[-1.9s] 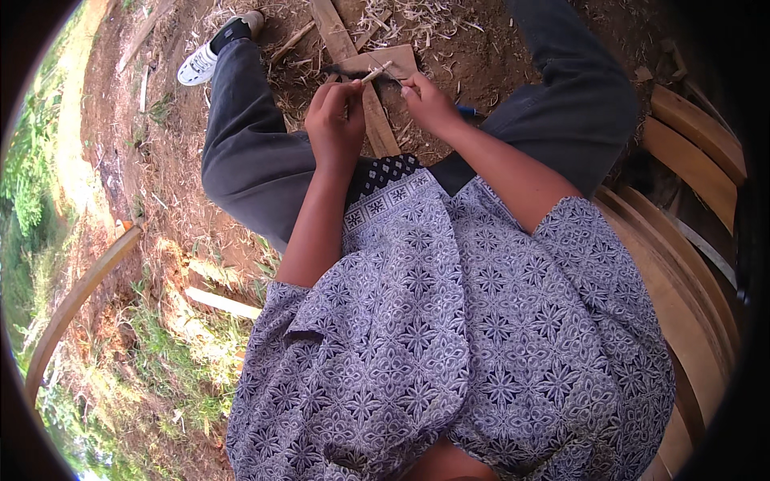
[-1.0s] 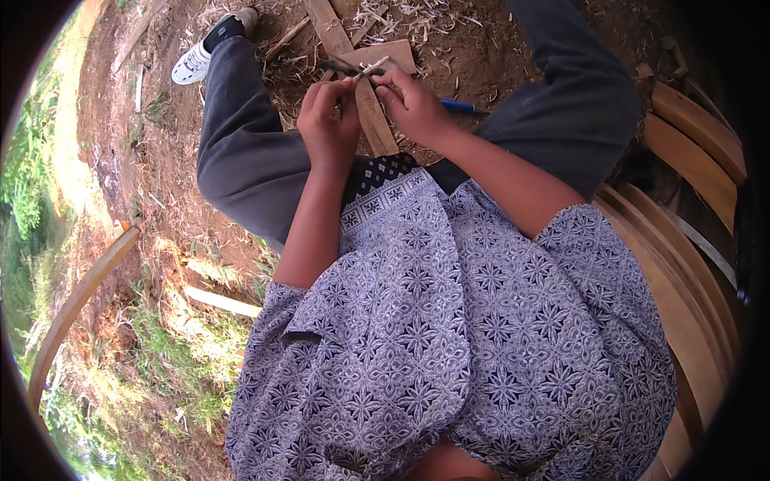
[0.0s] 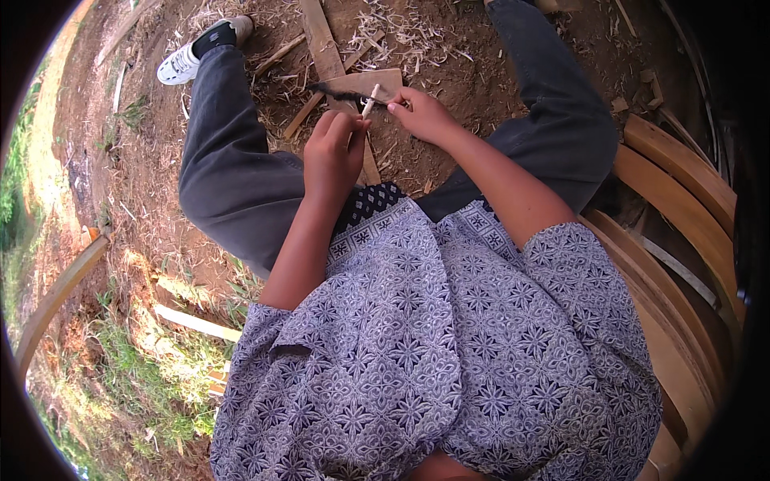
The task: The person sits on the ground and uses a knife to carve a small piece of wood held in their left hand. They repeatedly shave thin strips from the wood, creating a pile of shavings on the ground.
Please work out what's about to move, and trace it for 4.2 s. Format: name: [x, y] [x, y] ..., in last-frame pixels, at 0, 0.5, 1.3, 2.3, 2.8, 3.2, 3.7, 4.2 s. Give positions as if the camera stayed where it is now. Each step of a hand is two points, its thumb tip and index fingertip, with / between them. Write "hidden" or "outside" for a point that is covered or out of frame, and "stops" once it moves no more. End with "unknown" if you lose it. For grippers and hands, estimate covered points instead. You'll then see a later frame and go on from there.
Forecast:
thin pale wooden stick: [368, 106] [380, 108] [384, 113] stops
carving knife: [384, 103] [414, 101] [414, 101] [403, 104] [401, 100] stops
left hand: [366, 124]/[356, 127] [386, 131]/[372, 136] [392, 143]/[381, 145] [392, 145]/[378, 149] [397, 147]/[386, 150] [397, 149]/[383, 153] stops
right hand: [390, 107]/[395, 106] [418, 106]/[429, 111] [418, 106]/[434, 113] [411, 108]/[430, 114] [407, 102]/[426, 107] stops

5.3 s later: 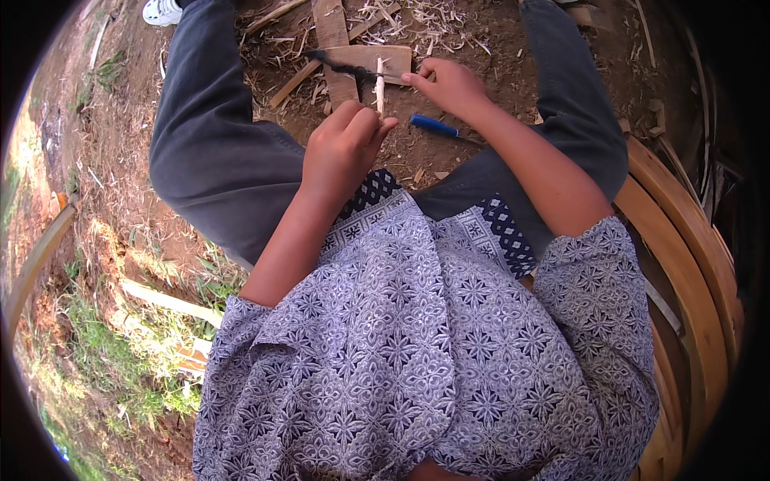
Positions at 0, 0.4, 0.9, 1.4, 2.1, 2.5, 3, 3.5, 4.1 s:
thin pale wooden stick: [380, 91] [383, 92] [378, 89] [345, 55] [343, 45] [332, 56] [340, 69] [355, 74] [373, 80]
carving knife: [396, 77] [392, 66] [384, 59] [387, 64] [379, 65] [374, 66] [370, 59] [367, 71] [389, 59]
left hand: [392, 125]/[373, 126] [395, 128]/[377, 131] [390, 119]/[367, 126] [328, 58]/[313, 59] [325, 40]/[310, 33] [311, 63]/[298, 59] [314, 96]/[310, 82] [326, 104]/[330, 98] [358, 110]/[361, 107]
right hand: [405, 79]/[426, 82] [400, 67]/[419, 70] [391, 60]/[407, 55] [389, 80]/[394, 68] [381, 83]/[386, 69] [380, 81]/[377, 61] [381, 70]/[383, 62] [374, 73]/[382, 72] [393, 66]/[405, 68]

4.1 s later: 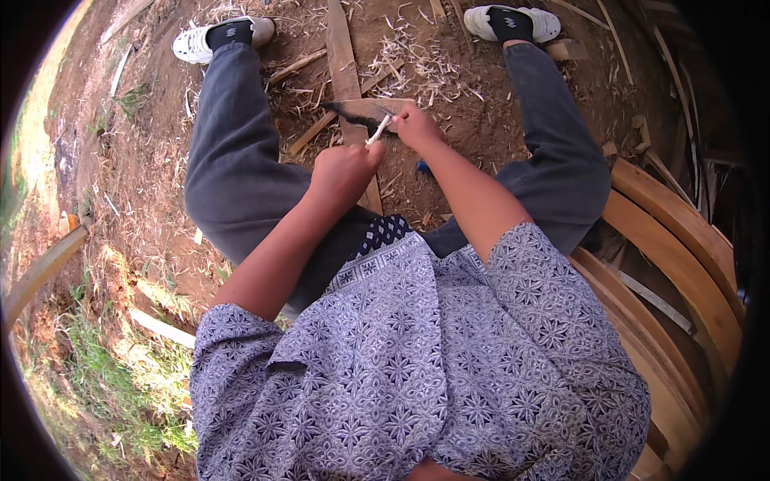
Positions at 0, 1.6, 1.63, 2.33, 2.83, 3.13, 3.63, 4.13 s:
carving knife: [390, 114] [386, 133] [385, 130] [395, 115] [393, 133] [396, 120] [384, 129] [388, 129]
right hand: [394, 121]/[404, 122] [389, 138]/[406, 142] [389, 137]/[406, 142] [395, 116]/[409, 122] [396, 137]/[410, 139] [398, 123]/[410, 128] [387, 132]/[401, 135] [391, 134]/[405, 137]

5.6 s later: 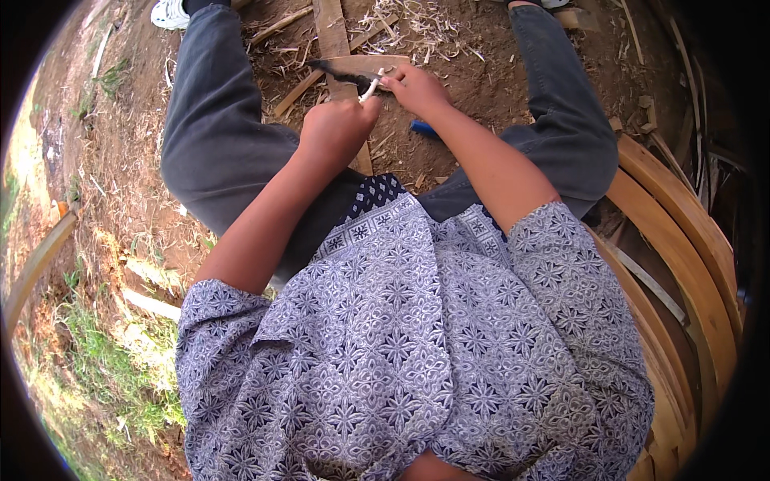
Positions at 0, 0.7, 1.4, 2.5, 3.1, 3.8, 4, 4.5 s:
thin pale wooden stick: [371, 89] [373, 89] [368, 90] [374, 86] [371, 88] [360, 79] [356, 79] [363, 80]
carving knife: [381, 77] [393, 73] [385, 83] [392, 75] [387, 77] [404, 91] [392, 89] [380, 87]
left hand: [355, 119]/[361, 114] [357, 120]/[362, 112] [351, 117]/[356, 110] [355, 118]/[356, 114] [354, 117]/[357, 112] [340, 102]/[334, 97] [326, 100]/[330, 92] [349, 97]/[344, 95]
right hand: [383, 82]/[398, 85] [395, 75]/[409, 81] [390, 83]/[404, 88] [394, 76]/[404, 80] [388, 79]/[402, 83] [404, 105]/[408, 94] [394, 99]/[396, 93] [385, 95]/[383, 89]

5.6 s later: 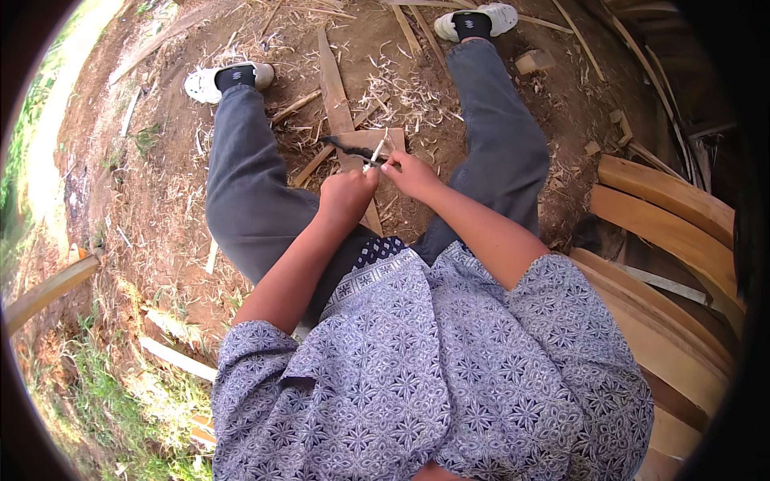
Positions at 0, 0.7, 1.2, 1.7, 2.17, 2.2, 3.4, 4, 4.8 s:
carving knife: [380, 164] [402, 152] [385, 166] [399, 154] [383, 166] [383, 165] [383, 165] [399, 145] [404, 142]
right hand: [383, 168]/[391, 168] [406, 155]/[414, 158] [391, 169]/[399, 170] [402, 156]/[408, 159] [391, 170]/[398, 171] [391, 170]/[399, 171] [391, 168]/[398, 169] [405, 149]/[412, 153] [407, 144]/[414, 149]

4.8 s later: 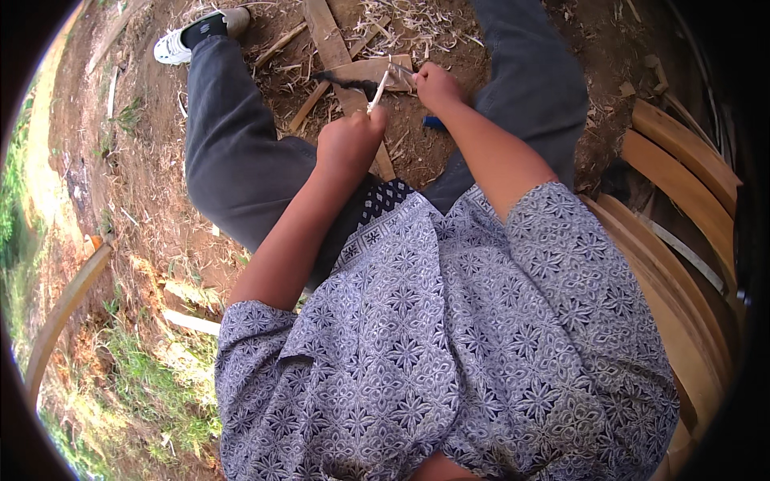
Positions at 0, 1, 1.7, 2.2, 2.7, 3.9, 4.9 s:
carving knife: [408, 72] [386, 98] [384, 93] [394, 78] [370, 93] [393, 78] [374, 95]
left hand: [367, 126]/[368, 124] [358, 127]/[360, 121] [356, 128]/[358, 121] [359, 125]/[358, 123] [349, 123]/[348, 120] [353, 117]/[345, 118] [352, 118]/[343, 116]
right hand: [411, 74]/[420, 79] [394, 103]/[403, 101] [393, 99]/[402, 97] [396, 79]/[402, 80] [379, 98]/[387, 99] [399, 83]/[403, 83] [383, 97]/[392, 97]

